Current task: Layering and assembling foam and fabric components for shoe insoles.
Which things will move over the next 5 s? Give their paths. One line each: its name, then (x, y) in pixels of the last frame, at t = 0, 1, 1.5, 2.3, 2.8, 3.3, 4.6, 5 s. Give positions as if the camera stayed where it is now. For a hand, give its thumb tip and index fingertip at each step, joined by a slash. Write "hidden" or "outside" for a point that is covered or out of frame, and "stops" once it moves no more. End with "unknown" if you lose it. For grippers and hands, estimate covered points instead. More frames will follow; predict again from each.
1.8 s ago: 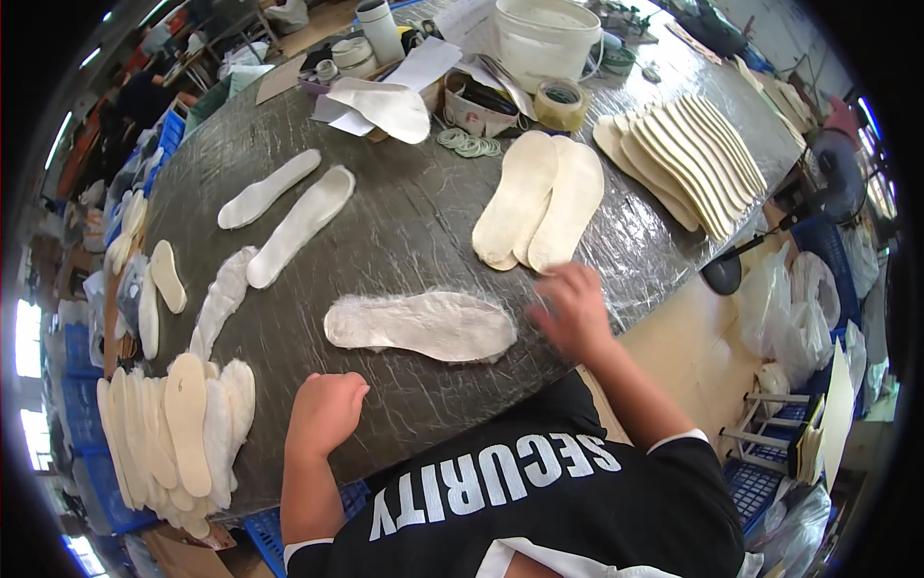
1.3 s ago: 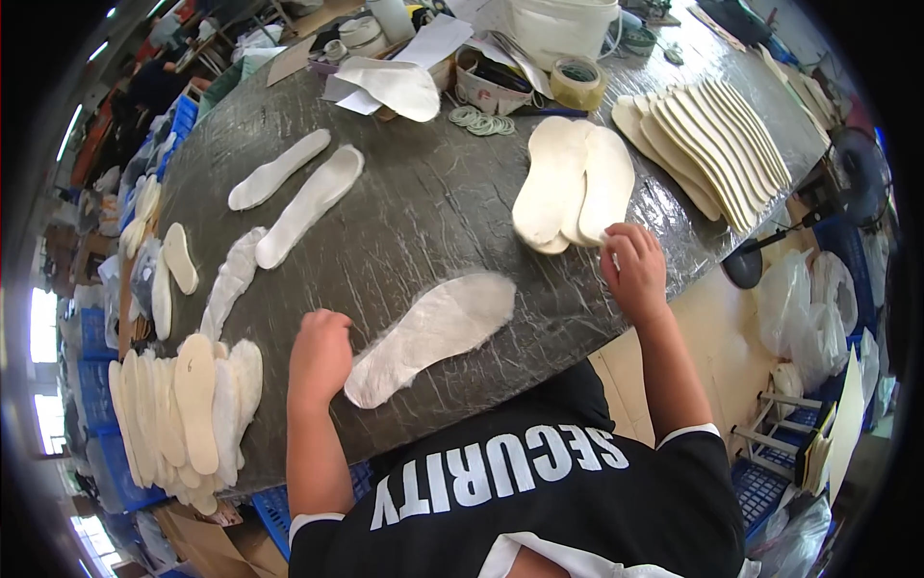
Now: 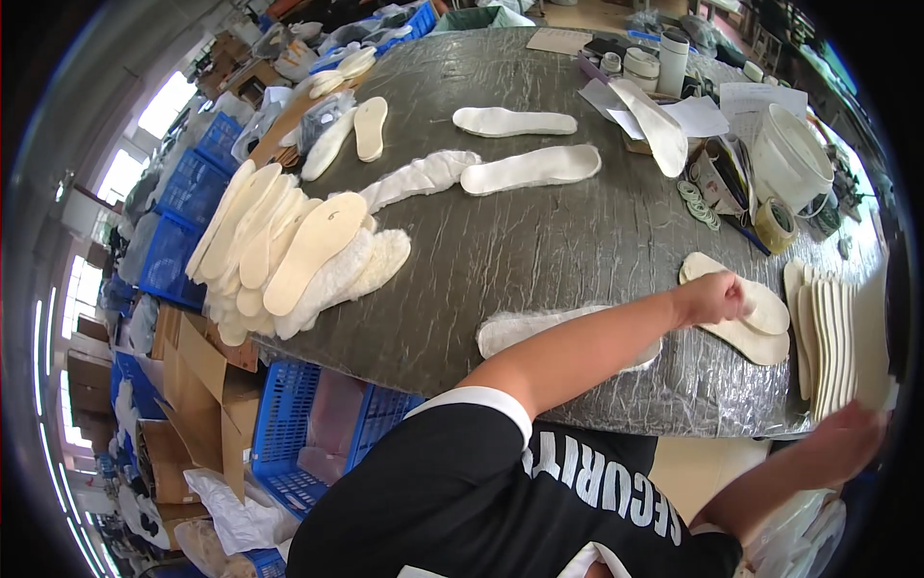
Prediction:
white fleece insole layer: (541, 329) (610, 335) (603, 348) (592, 365) (600, 361) (605, 363) (539, 372) (585, 371)
left hand: (730, 305)/(731, 304) (533, 385)/(539, 322) (534, 375)/(544, 322) (534, 372)/(546, 323) (534, 371)/(551, 325) (530, 378)/(550, 327) (555, 367)/(555, 323) (557, 386)/(562, 329)

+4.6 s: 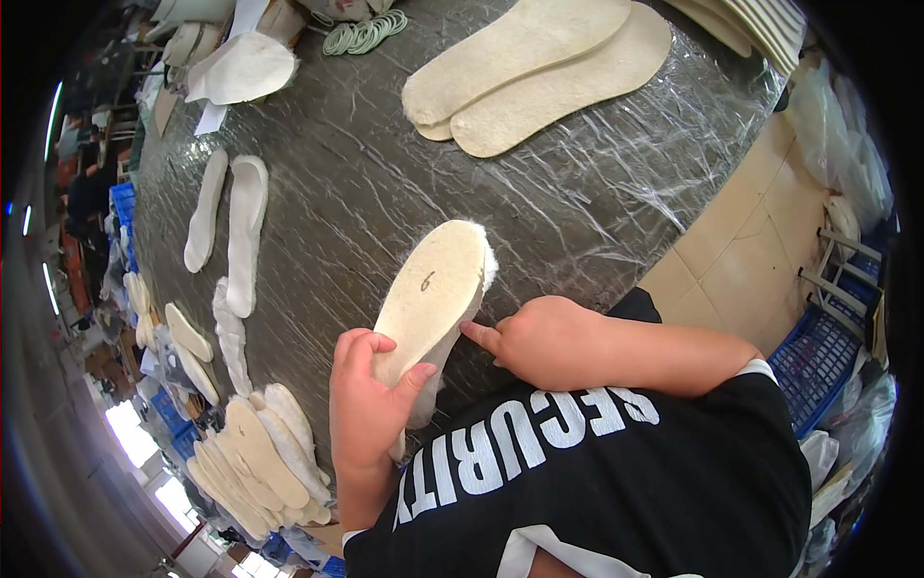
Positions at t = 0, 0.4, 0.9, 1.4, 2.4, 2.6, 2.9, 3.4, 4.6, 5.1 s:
white fleece insole layer: (440, 368) (477, 309) (496, 277) (397, 292) (391, 325) (385, 329) (370, 345) (376, 346) (368, 337) (364, 338)
cream foam insole marked 6: (426, 306) (435, 298) (443, 294) (446, 305) (444, 332) (437, 337) (432, 326) (414, 336) (418, 321) (419, 319)
left hand: (432, 375)/(385, 350) (457, 376)/(397, 343) (471, 373)/(409, 336) (483, 375)/(420, 333) (409, 376)/(396, 370) (407, 370)/(394, 367) (380, 366)/(382, 363) (402, 366)/(414, 366) (385, 370)/(397, 365) (381, 374)/(391, 373)
right hand: (513, 363)/(475, 327) (528, 368)/(471, 332) (521, 374)/(486, 352) (504, 331)/(400, 287) (508, 348)/(430, 285) (494, 354)/(418, 288) (452, 379)/(375, 362) (448, 355)/(371, 344) (447, 345)/(376, 326) (445, 342)/(371, 324)

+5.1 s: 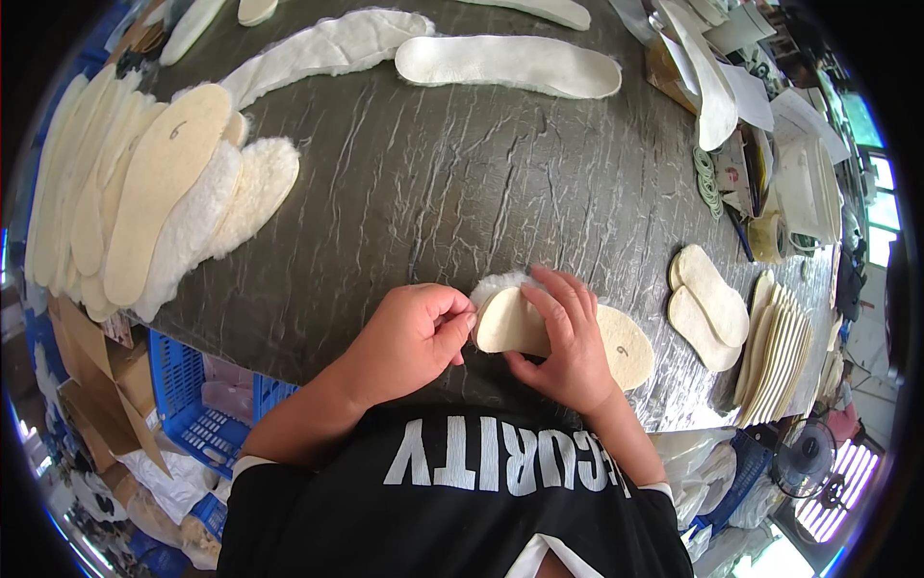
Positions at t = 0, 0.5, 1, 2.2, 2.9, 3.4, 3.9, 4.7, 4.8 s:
white fleece insole layer: (502, 282) (511, 287) (529, 309) (528, 296) (546, 388) (508, 383) (506, 389) (517, 392) (515, 370)
cream foam insole marked 6: (556, 329) (561, 332) (566, 341) (536, 348) (558, 372) (520, 361) (510, 375) (517, 368) hidden
left hand: (470, 320)/(470, 327) (474, 331)/(469, 321) (465, 333)/(457, 312) (455, 303)/(451, 269) (481, 349)/(501, 313) (457, 377)/(467, 329) (478, 392)/(493, 365) (483, 374)/(493, 363) (483, 358)/(485, 335)
right hand: (517, 351)/(528, 286) (514, 353)/(539, 289) (532, 344)/(545, 313) (547, 334)/(554, 313) (529, 343)/(501, 338) (519, 395)/(527, 361) (505, 404)/(525, 378) (517, 380)/(532, 371) (531, 367)/(546, 328)

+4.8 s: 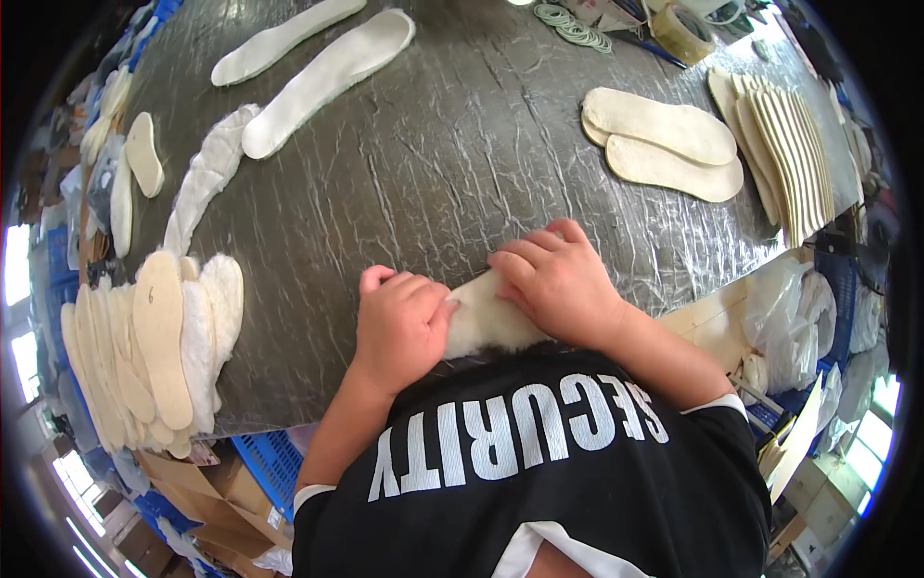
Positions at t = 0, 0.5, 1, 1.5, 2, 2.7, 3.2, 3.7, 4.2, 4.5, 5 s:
white fleece insole layer: (484, 318) (479, 298) (171, 285) hidden hidden hidden hidden hidden hidden hidden hidden
white fleece insole layer: (328, 79) (328, 79) (328, 79) (328, 79) (341, 90) (370, 305) (471, 312) (575, 321) stops
cream foam insole marked 6: (660, 126) (660, 126) (660, 126) (660, 126) (660, 126) (660, 126) (660, 126) (653, 162) (561, 50) (529, 163) (468, 306)
left hand: (455, 323)/(443, 302) (469, 348)/(449, 268) (175, 347)/(155, 322) (205, 237)/(193, 222) (304, 180)/(305, 174) (339, 369)/(334, 356) (301, 309)/(301, 311) (604, 176)/(609, 160) (529, 34)/(536, 37) (441, 149)/(464, 147) (437, 391)/(374, 291)
right hand: (509, 306)/(495, 264) (496, 345)/(501, 244) (557, 241)/(563, 200) (631, 174)/(650, 139) (618, 189)/(622, 180) (443, 210)/(452, 197) (554, 258)/(555, 246) (617, 246)/(637, 224) (627, 241)/(646, 227) (643, 233)/(642, 217) (517, 285)/(501, 273)

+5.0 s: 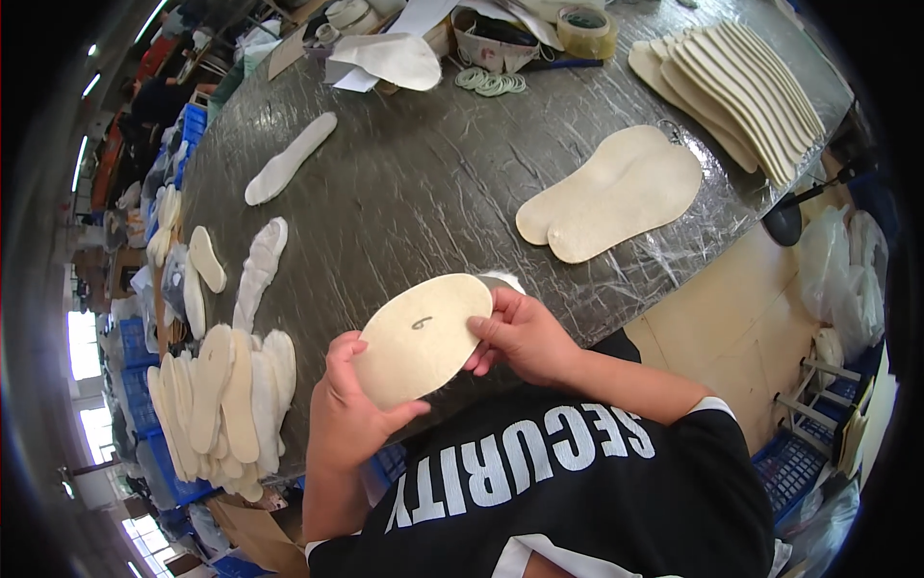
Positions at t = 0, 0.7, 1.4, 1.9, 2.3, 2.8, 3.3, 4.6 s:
white fleece insole layer: (502, 280) (500, 287) (519, 295) (518, 292) (519, 293) (521, 293) hidden hidden
cream foam insole marked 6: (422, 340) (455, 318) (471, 305) (472, 306) (474, 307) (473, 306) (472, 297) (460, 293)
left hand: (420, 412)/(358, 340) (419, 392)/(404, 344) (425, 380)/(416, 328) (428, 378)/(418, 329) (431, 377)/(421, 331) (431, 373)/(422, 326) (439, 378)/(425, 331) (452, 374)/(432, 327)
right hand: (471, 318)/(461, 313) (533, 309)/(513, 288) (534, 302)/(510, 293) (531, 301)/(507, 292) (530, 299)/(504, 293) (534, 307)/(513, 287) (507, 354)/(477, 273) (522, 368)/(497, 339)

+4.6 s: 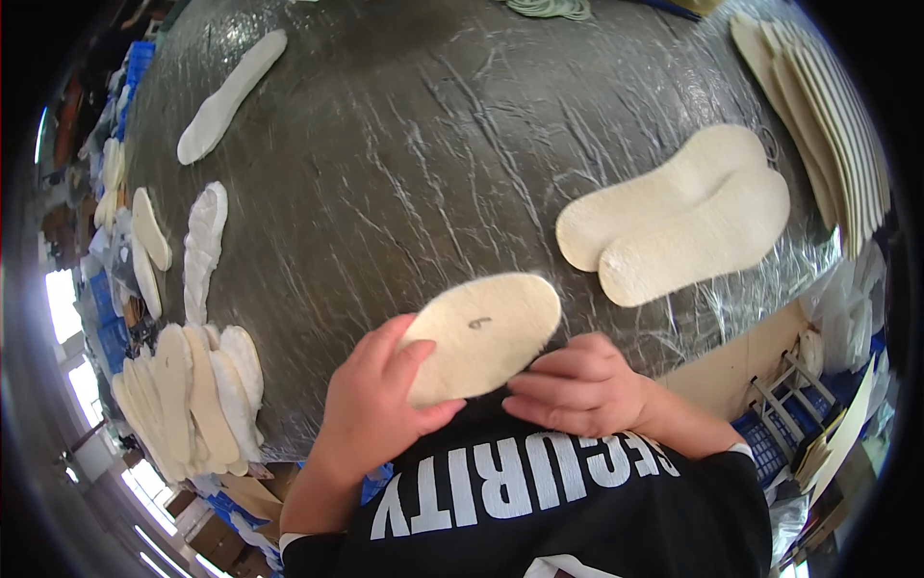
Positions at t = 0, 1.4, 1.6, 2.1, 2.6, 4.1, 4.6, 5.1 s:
white fleece insole layer: hidden (413, 406) (414, 414) (429, 368) (447, 314) (386, 339) (373, 320) (371, 331)
cream foam insole marked 6: (474, 338) (473, 320) (477, 311) (485, 309) (487, 339) (468, 323) (436, 331) (430, 325)
left hand: (450, 405)/(427, 350) (441, 382)/(417, 327) (446, 376)/(423, 325) (458, 378)/(435, 320) (450, 389)/(428, 346) (376, 369)/(377, 360) (375, 354)/(389, 348) (371, 335)/(381, 336)
right hand: (535, 409)/(513, 389) (494, 408)/(465, 381) (496, 409)/(470, 385) (508, 422)/(488, 410) (539, 368)/(483, 289) (462, 394)/(392, 340) (439, 372)/(365, 313) (430, 368)/(369, 303)

